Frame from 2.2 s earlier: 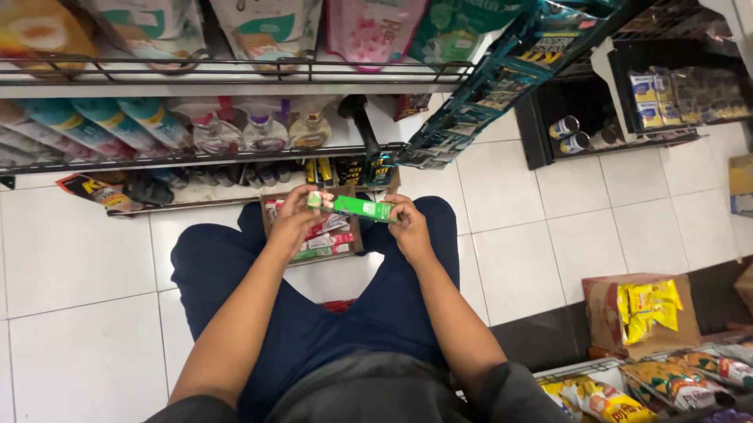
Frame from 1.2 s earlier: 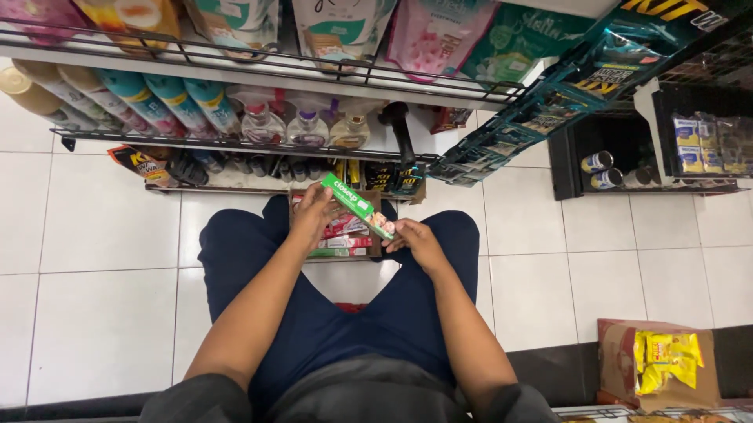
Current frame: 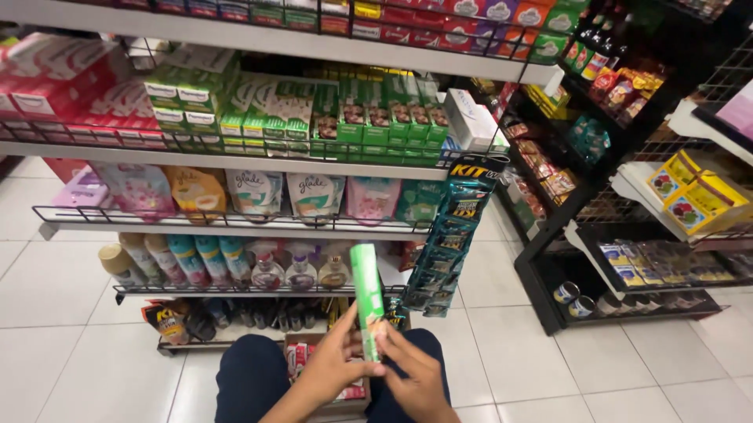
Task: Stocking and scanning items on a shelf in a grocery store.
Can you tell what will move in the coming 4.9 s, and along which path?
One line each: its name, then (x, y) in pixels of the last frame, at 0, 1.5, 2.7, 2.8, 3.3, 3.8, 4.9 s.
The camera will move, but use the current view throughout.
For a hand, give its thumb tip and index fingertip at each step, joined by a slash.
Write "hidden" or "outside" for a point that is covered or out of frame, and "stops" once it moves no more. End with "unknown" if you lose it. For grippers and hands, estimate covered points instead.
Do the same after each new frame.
green Closeup toothpaste box: (368, 301) (436, 109) (438, 113) (438, 113) (438, 112) (440, 112) hidden
left hand: (381, 370)/(362, 299) (421, 167)/(426, 120) (420, 172)/(426, 123) (420, 172)/(427, 121) (419, 172)/(426, 122) (418, 174)/(428, 118) (344, 407)/(345, 396)
right hand: (380, 364)/(382, 335) (449, 132)/(448, 109) (446, 135)/(449, 114) (446, 136)/(449, 115) (446, 136)/(450, 113) (448, 135)/(449, 111) (378, 408)/(376, 400)

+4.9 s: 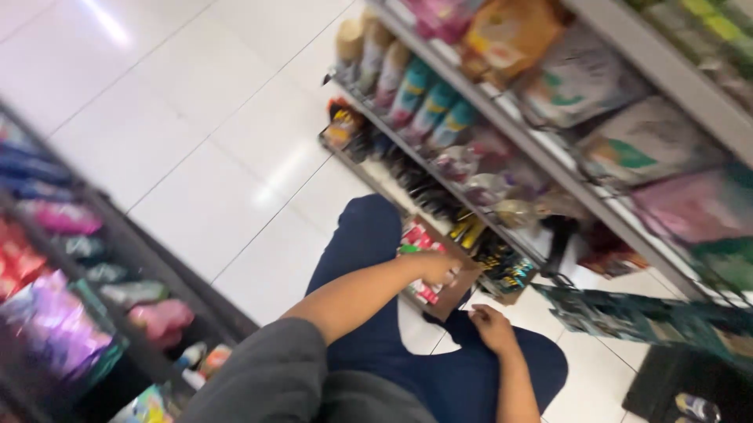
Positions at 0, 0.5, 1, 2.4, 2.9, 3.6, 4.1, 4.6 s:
green Closeup toothpaste box: (408, 249) (408, 249) (408, 249) (408, 249) (408, 249) (427, 262) (470, 283) (529, 305)
left hand: (450, 284)/(454, 276) (450, 284)/(449, 274) (456, 287)/(451, 278) (463, 295)/(458, 290) (427, 297)/(427, 289) (434, 289)/(439, 275) (453, 311)/(461, 285) (484, 345)/(499, 331)
right hand: (470, 310)/(471, 302) (433, 300)/(440, 290) (420, 323)/(420, 301) (466, 310)/(470, 299) (475, 315)/(483, 306) (475, 307)/(481, 294) (474, 311)/(483, 301) (523, 305)/(518, 284)

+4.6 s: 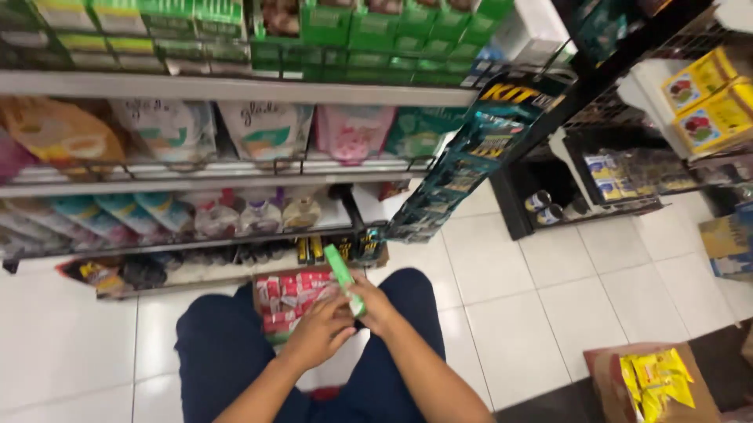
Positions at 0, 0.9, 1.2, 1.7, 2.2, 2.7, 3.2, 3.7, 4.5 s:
green Closeup toothpaste box: (345, 281) (312, 282) (316, 291) (314, 291) (306, 300) (305, 300) (313, 298) (319, 296) (333, 281)
black handheld barcode scanner: (349, 207) (360, 209) (367, 213) (347, 318) (340, 327) (337, 334) (370, 250) (361, 213) (350, 218)
left hand: (352, 337)/(353, 315) (325, 284)/(321, 287) (319, 284)/(322, 294) (305, 285)/(316, 287) (316, 297)/(299, 292) (315, 297)/(295, 295) (313, 296)/(314, 288) (318, 295)/(322, 291) (338, 295)/(331, 270)
right hand: (349, 280)/(339, 268) (361, 221)/(381, 203) (371, 231)/(383, 220) (368, 332)/(358, 311) (364, 334)/(353, 325) (363, 340)/(347, 330) (373, 273)/(380, 257) (362, 222)/(370, 215) (352, 337)/(359, 307)

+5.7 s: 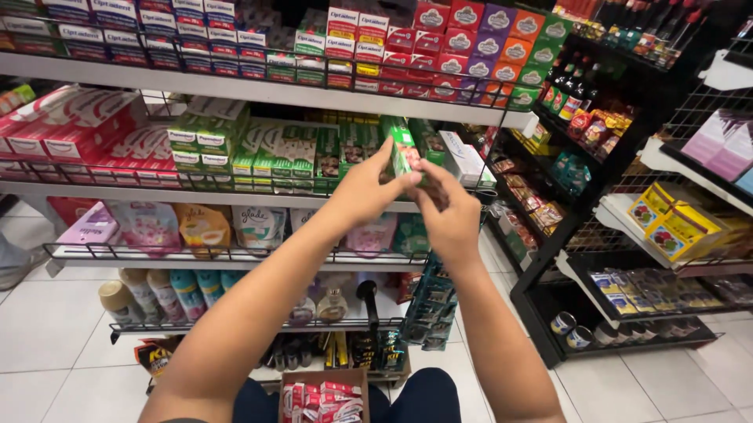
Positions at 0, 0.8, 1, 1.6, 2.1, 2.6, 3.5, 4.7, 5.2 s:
green Closeup toothpaste box: (405, 150) (421, 143) (417, 144) (419, 145) (420, 145) (420, 146) (418, 144) (418, 143) (422, 134)
left hand: (417, 179)/(393, 133) (429, 158)/(418, 136) (425, 168)/(418, 145) (422, 169)/(405, 158) (420, 170)/(406, 158) (417, 171)/(411, 148) (416, 170)/(414, 145) (417, 168)/(411, 149) (429, 175)/(424, 136)
right hand: (415, 191)/(420, 162) (456, 162)/(450, 145) (453, 169)/(446, 142) (444, 177)/(434, 148) (444, 178)/(433, 148) (443, 178)/(435, 146) (442, 180)/(433, 147) (440, 180)/(434, 145) (453, 186)/(455, 142)

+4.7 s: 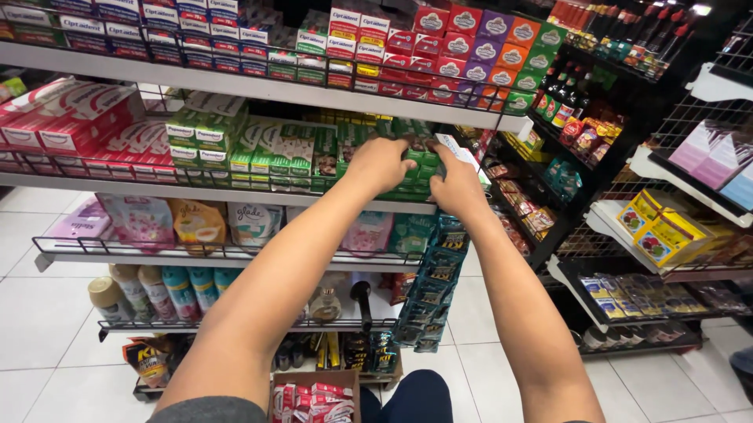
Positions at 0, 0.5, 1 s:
left hand: (414, 165)/(408, 147) (426, 173)/(421, 133) (364, 348)/(377, 328)
right hand: (437, 177)/(431, 143) (450, 184)/(452, 140) (396, 296)/(392, 293)

